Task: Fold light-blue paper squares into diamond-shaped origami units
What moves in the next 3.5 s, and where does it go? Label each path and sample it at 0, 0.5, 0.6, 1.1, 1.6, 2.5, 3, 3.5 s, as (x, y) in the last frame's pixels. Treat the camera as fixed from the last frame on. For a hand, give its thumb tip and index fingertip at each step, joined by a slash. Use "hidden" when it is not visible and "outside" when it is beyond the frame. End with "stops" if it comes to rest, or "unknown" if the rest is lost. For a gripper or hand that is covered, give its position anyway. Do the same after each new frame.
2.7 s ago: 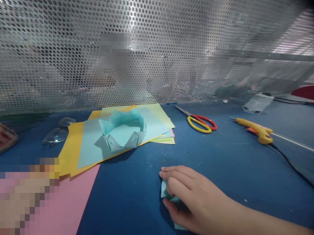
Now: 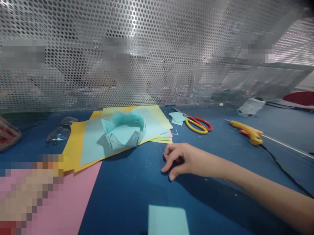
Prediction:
stack of light-blue paper squares: (168, 221) (153, 204) (150, 201) (141, 191) (142, 196) stops
right hand: (163, 176)/(162, 169) (157, 171)/(154, 163) (157, 168)/(154, 160) (176, 131)/(175, 125) (165, 165)/(161, 159) (184, 120)/(184, 111) (189, 116)/(186, 107) (171, 137)/(163, 135)

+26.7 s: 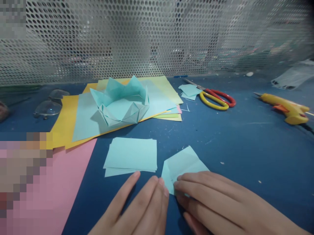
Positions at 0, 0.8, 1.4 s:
left hand: (169, 226)/(169, 192) (169, 220)/(167, 189) (167, 213)/(165, 191)
right hand: (190, 199)/(170, 204) (181, 195)/(168, 193) (181, 190)/(172, 196)

